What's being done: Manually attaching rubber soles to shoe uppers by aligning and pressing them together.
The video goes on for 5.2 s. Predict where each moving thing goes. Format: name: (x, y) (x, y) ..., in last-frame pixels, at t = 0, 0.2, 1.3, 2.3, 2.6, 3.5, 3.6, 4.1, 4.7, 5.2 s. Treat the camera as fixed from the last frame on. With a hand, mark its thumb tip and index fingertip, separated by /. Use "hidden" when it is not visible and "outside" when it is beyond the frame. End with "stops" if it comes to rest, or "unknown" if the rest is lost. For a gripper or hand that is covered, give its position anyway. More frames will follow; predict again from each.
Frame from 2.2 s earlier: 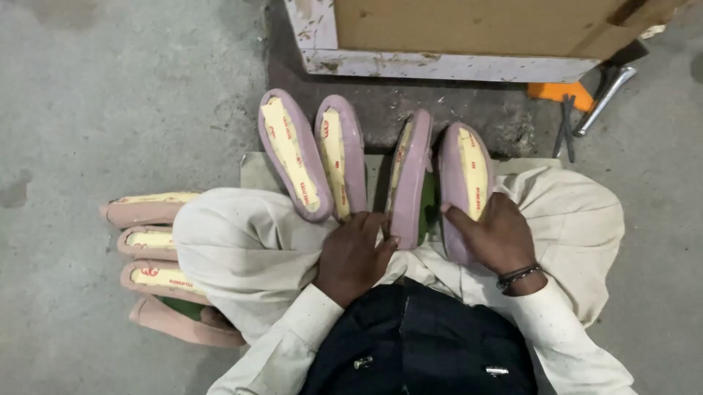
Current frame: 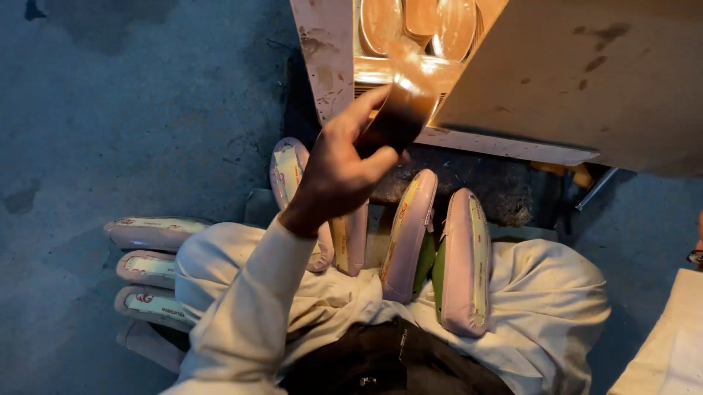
lilac shoe upper: (294, 192) (294, 192) (246, 252) (184, 340) (191, 338) (197, 355) (193, 324) (255, 327) (258, 318) (256, 317)
brown rubber sole: (400, 104) (364, 203) (386, 261) (265, 326) (241, 352) (223, 363) (204, 347) (297, 320) (270, 327) (267, 322)
brown board lid of heating box: hidden (504, 84) (165, 342) stops
left hand: (396, 152)/(408, 88) (360, 258)/(357, 197) (214, 227)/(211, 220) (88, 359)/(172, 272) (172, 327)/(179, 278) (153, 327)/(140, 307) (84, 362)/(79, 339) outside/(230, 357) outside/(234, 354) outside/(236, 351)

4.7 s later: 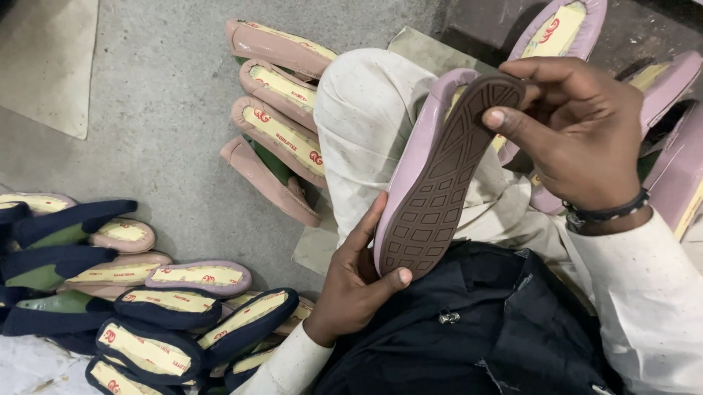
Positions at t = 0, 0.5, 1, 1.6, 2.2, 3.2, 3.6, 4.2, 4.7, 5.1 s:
lilac shoe upper: (423, 165) (418, 163) (438, 164) (471, 179) (462, 211) (432, 163) (430, 166) (429, 166) (435, 193) (449, 192)
brown rubber sole: (448, 176) (437, 171) (451, 193) (475, 217) (455, 220) (417, 166) (422, 170) (423, 169) (418, 204) (434, 202)
left hand: (410, 271)/(383, 195) (407, 268)/(381, 194) (439, 271)/(391, 164) (482, 213)/(468, 113) (448, 116)/(483, 81) (470, 220)/(424, 155) (441, 194)/(404, 143) (454, 211)/(413, 144) (398, 186)/(396, 124) (444, 205)/(419, 136)
right hand: (487, 113)/(508, 73) (467, 104)/(481, 65) (483, 159)/(502, 118) (494, 193)/(518, 178) (491, 159)/(492, 73) (449, 258)/(475, 186) (451, 194)/(468, 177) (411, 72)/(426, 59) (483, 266)/(491, 223) (465, 240)/(490, 223)

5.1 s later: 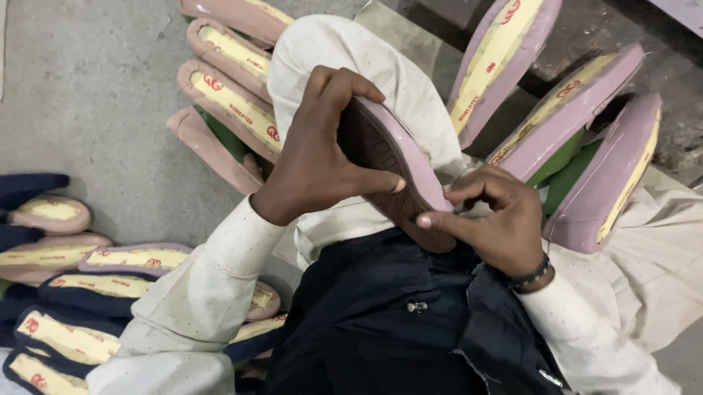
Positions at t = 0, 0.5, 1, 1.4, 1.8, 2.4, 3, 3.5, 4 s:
lilac shoe upper: (409, 167) (403, 167) (424, 169) (479, 172) (488, 115) (520, 177) (430, 117) outside outside
brown rubber sole: (393, 178) (396, 185) (418, 182) (475, 180) (480, 118) (516, 188) (434, 123) (207, 19) outside
left hand: (403, 179)/(379, 104) (402, 158)/(400, 110) (387, 87)/(413, 117) (460, 72)/(470, 123) outside/(430, 83) (540, 149)/(508, 143) (440, 50)/(427, 46) outside outside
right hand: (423, 218)/(448, 201) (412, 179)/(428, 155) (467, 76)/(419, 96) (546, 49)/(498, 83) (440, 239)/(503, 127) (600, 114)/(557, 66) (641, 90)/(557, 52) (545, 110)/(526, 101) (500, 107)/(482, 95)

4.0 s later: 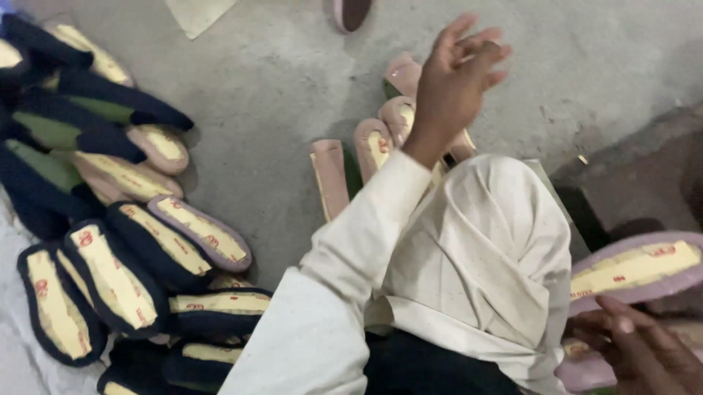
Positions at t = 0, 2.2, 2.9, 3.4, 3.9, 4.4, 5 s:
lilac shoe upper: hidden hidden (658, 379) (599, 303) (590, 301) (612, 330) (590, 325)
brown rubber sole: hidden outside outside outside (597, 355) (632, 388) (616, 383)
left hand: (497, 46)/(477, 18) outside outside/(646, 370) (654, 354)/(675, 260) (676, 287)/outside outside (697, 338)/outside
right hand: (617, 327)/(600, 303) outside outside outside (635, 359)/(689, 322) (634, 359)/(699, 325) (614, 360)/(678, 327)

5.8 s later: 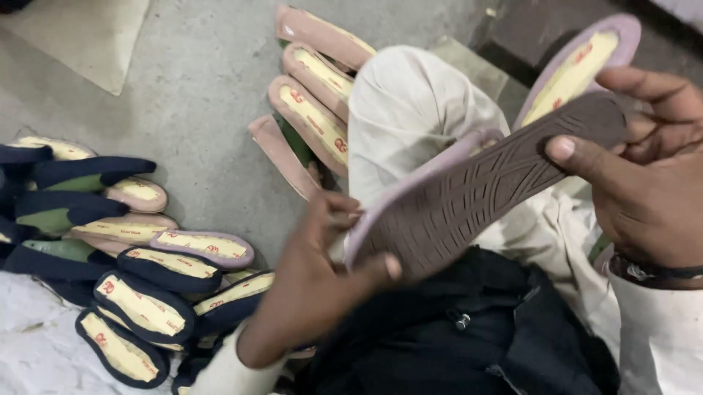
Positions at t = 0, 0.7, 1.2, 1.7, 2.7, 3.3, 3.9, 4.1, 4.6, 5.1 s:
lilac shoe upper: (417, 189) (442, 197) (442, 199) (506, 155) (478, 192) (455, 209) (466, 161) (468, 168) (467, 160) (460, 157)
brown rubber sole: (489, 184) (470, 208) (457, 207) (507, 187) (466, 194) (446, 209) (447, 161) (451, 168) (454, 161) (448, 159)
left hand: (397, 265)/(361, 215) (438, 292)/(412, 209) (435, 291)/(410, 209) (513, 234)/(481, 101) (480, 79)/(509, 94) (479, 205)/(457, 160) (483, 212)/(463, 163) (495, 226)/(469, 166) (471, 214)/(447, 151) (476, 232)/(440, 155)
right hand: (555, 144)/(608, 77) (504, 164)/(539, 118) (491, 157)/(505, 116) (517, 181)/(568, 144) (505, 138)/(522, 60) (463, 184)/(476, 107) (461, 264)/(488, 165) (465, 246)/(497, 176) (470, 254)/(504, 179) (459, 162)/(484, 143)

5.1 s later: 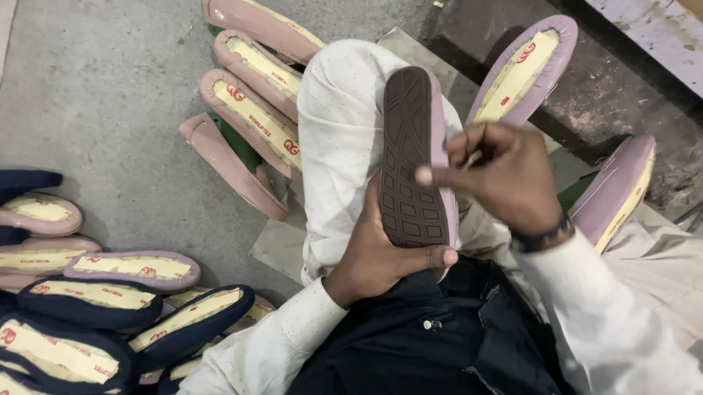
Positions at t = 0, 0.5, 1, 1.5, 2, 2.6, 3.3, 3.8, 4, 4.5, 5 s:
lilac shoe upper: (426, 170) (455, 152) (460, 193) (464, 199) (483, 217) (500, 237) (512, 224) (495, 159) (480, 182) (522, 216) (500, 211)
brown rubber sole: (414, 172) (456, 173) (448, 199) (454, 210) (473, 228) (498, 249) (514, 234) (500, 156) (484, 180) (528, 226) (507, 219)
left hand: (449, 253)/(406, 167) (412, 252)/(417, 147) (449, 210)/(454, 118) (475, 213)/(455, 141) (494, 208)/(504, 171) (533, 173)/(515, 183) (557, 120)/(528, 149) (540, 153)/(494, 58) (525, 189)/(507, 86) (572, 174)/(541, 177) (559, 184)/(519, 161)
right hand: (425, 175)/(449, 154) (516, 128)/(502, 66) (463, 263)/(479, 228) (466, 225)/(488, 244) (475, 232)/(502, 200) (502, 197)/(518, 170) (577, 84)/(577, 160) (467, 266)/(482, 201) (475, 272)/(468, 203) (589, 157)/(552, 140) (567, 157)/(546, 117)

